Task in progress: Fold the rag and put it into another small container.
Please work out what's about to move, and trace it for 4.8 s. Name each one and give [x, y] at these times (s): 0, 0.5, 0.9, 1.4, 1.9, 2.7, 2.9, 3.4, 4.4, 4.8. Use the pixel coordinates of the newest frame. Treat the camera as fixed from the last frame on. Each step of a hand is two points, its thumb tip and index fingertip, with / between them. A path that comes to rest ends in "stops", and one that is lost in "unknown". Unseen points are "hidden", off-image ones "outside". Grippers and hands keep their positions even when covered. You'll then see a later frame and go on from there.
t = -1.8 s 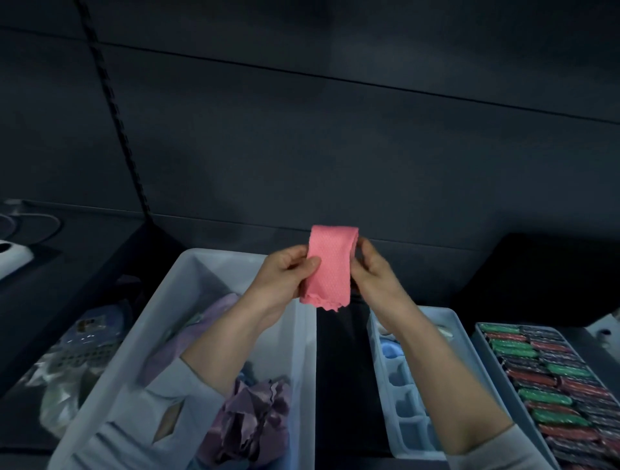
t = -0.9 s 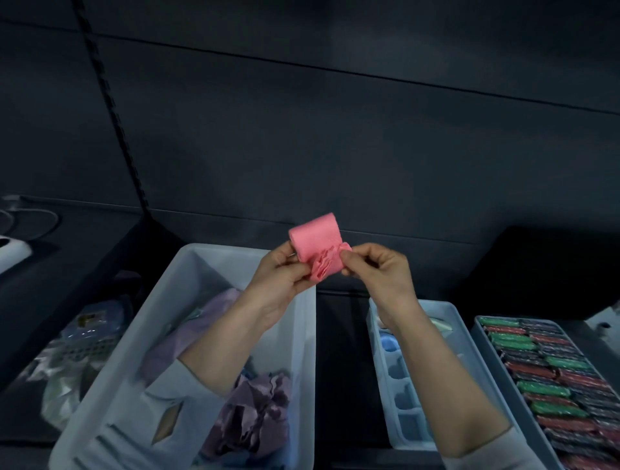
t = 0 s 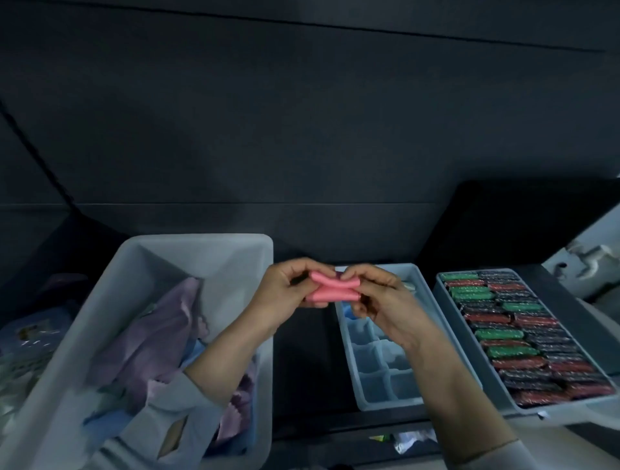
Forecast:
coral pink rag: [334, 288] [386, 351] [408, 304] [404, 300] [401, 305] stops
lilac rag: [150, 341] [150, 341] [150, 341] [150, 341] [150, 341] [150, 341] [174, 320] [204, 299] [217, 282] [229, 258]
left hand: [322, 277]/[331, 268] [369, 334]/[391, 342] [359, 313]/[367, 299] [355, 326]/[366, 309] [355, 330]/[365, 310] [203, 320]/[204, 305] [164, 347]/[160, 337] [185, 248]/[184, 253] [181, 250]/[167, 238] [176, 240]/[186, 232]
right hand: [344, 284]/[338, 277] [391, 350]/[379, 345] [423, 309]/[417, 298] [413, 307]/[406, 299] [403, 305]/[401, 302] [307, 321]/[286, 309] [259, 346]/[238, 336] [208, 303]/[206, 275] [269, 226]/[258, 226] [279, 188]/[277, 210]

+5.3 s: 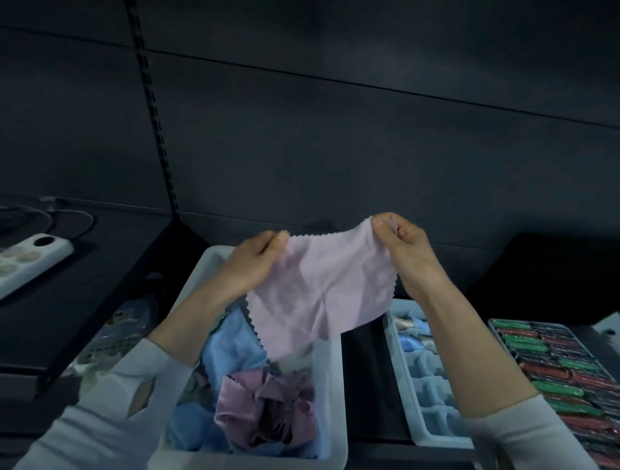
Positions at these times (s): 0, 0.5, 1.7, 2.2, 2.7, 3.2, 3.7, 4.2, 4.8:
lilac rag: [322, 286] [342, 278] [319, 293] [345, 274] [328, 259] [325, 273] [330, 271] [323, 256] [340, 292]
left hand: [286, 236]/[286, 254] [278, 258]/[272, 258] [314, 236]/[335, 223] [324, 241]/[312, 218] [323, 219]/[307, 234] [318, 219]/[312, 242] [343, 229]/[347, 216] [316, 208]/[327, 204] [328, 272]/[329, 260]
right hand: [375, 219]/[371, 231] [390, 221]/[380, 217] [329, 239]/[327, 218] [366, 218]/[362, 203] [375, 230]/[378, 222] [358, 222]/[370, 213] [348, 215]/[357, 208] [338, 269]/[329, 253] [343, 267]/[340, 260]

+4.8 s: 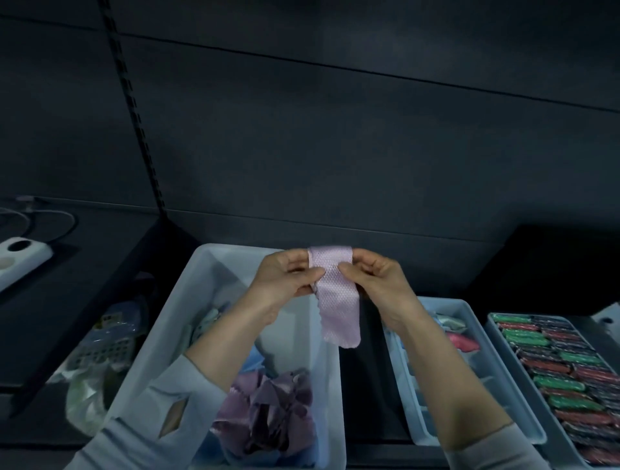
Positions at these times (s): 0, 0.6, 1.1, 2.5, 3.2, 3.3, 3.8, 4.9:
lilac rag: [336, 291] [338, 271] [340, 259] [447, 349] [440, 357] [427, 359] [416, 361] [417, 371]
light blue rag: [252, 360] [252, 360] [252, 360] [252, 360] [252, 360] [252, 360] [252, 360] [242, 338]
left hand: [323, 273]/[325, 260] [315, 240]/[334, 238] [337, 266]/[338, 258] [413, 337]/[427, 338] [413, 376]/[400, 350] [413, 375]/[405, 350] [412, 375]/[404, 348] [242, 338]/[236, 324]
right hand: [340, 267]/[335, 260] [364, 238]/[353, 226] [363, 253]/[361, 225] [441, 345]/[439, 340] [440, 364]/[435, 353] [429, 363]/[425, 356] [424, 361]/[410, 356] [300, 353]/[290, 344]

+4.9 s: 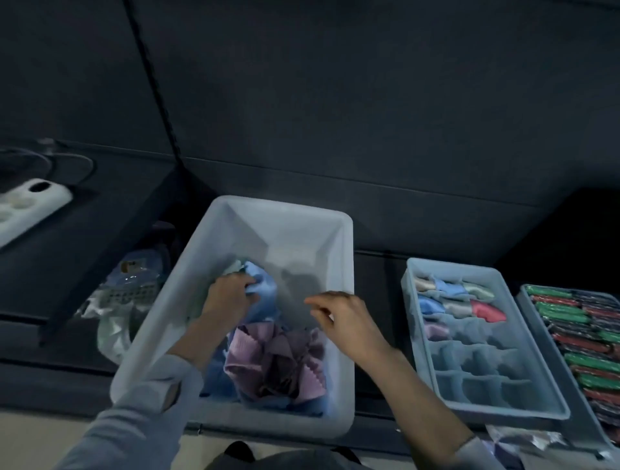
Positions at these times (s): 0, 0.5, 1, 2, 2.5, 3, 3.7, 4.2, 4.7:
light blue rag: [258, 291] [309, 267] [312, 268] [318, 273] [320, 265] [319, 255] [326, 242] [327, 243] [314, 223]
left hand: [258, 291]/[252, 277] [312, 267]/[310, 220] [317, 260]/[315, 245] [325, 240]/[325, 197] [315, 223]/[315, 213] [308, 207]/[305, 203] [314, 209]/[307, 201] [312, 186]/[304, 184] [316, 168]/[335, 162]
right hand: [315, 310]/[305, 300] [332, 236]/[331, 211] [348, 229]/[344, 201] [341, 227]/[342, 217] [354, 221]/[355, 214] [349, 213]/[349, 190] [359, 191]/[367, 188] [360, 180]/[369, 185] [339, 183]/[348, 166]

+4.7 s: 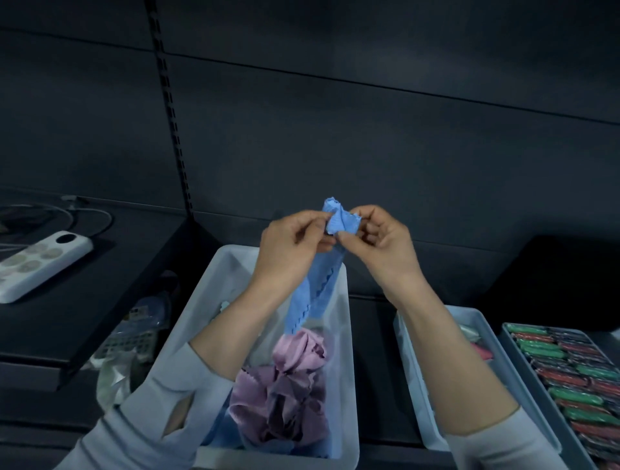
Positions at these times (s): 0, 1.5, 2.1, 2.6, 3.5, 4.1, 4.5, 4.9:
light blue rag: [323, 266] [335, 270] [326, 264] [365, 298] [462, 374] [452, 370] stops
left hand: [319, 223]/[335, 218] [309, 244]/[337, 241] [319, 268]/[326, 260] [348, 301]/[362, 297] [412, 374]/[441, 373] [420, 379]/[411, 346] [403, 359]/[409, 339] [308, 345]/[317, 338]
right hand: [338, 234]/[345, 221] [344, 256]/[334, 253] [339, 295]/[336, 270] [363, 307]/[383, 306] [463, 385]/[457, 376] [456, 371]/[449, 366] [439, 352]/[431, 345] [353, 333]/[347, 326]

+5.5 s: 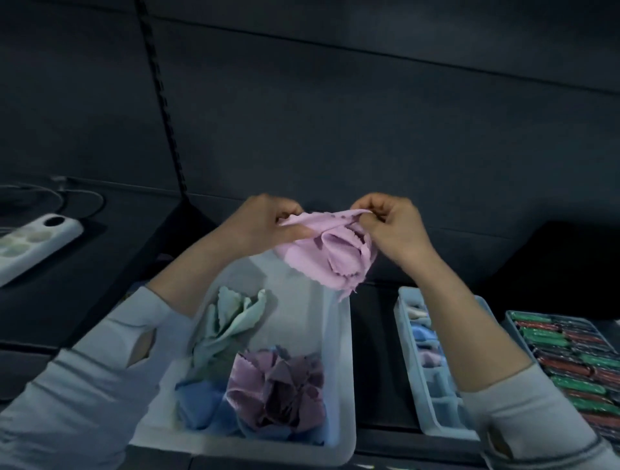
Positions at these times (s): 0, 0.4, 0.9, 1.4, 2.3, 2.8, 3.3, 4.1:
light pink rag: [329, 247] [315, 243] [279, 270] [314, 277] [310, 258] [306, 287] [320, 266] [305, 273]
left hand: [316, 234]/[298, 233] [255, 179]/[261, 193] [320, 206]/[315, 209] [311, 244]/[306, 223] [261, 214]/[252, 232] [301, 205]/[321, 237] [309, 239]/[302, 234] [288, 203]/[280, 234]
right hand: [363, 221]/[347, 220] [392, 238]/[380, 246] [304, 229]/[313, 217] [345, 191]/[349, 209] [378, 200]/[377, 217] [315, 223]/[313, 234] [343, 222]/[344, 224] [337, 241]/[350, 194]

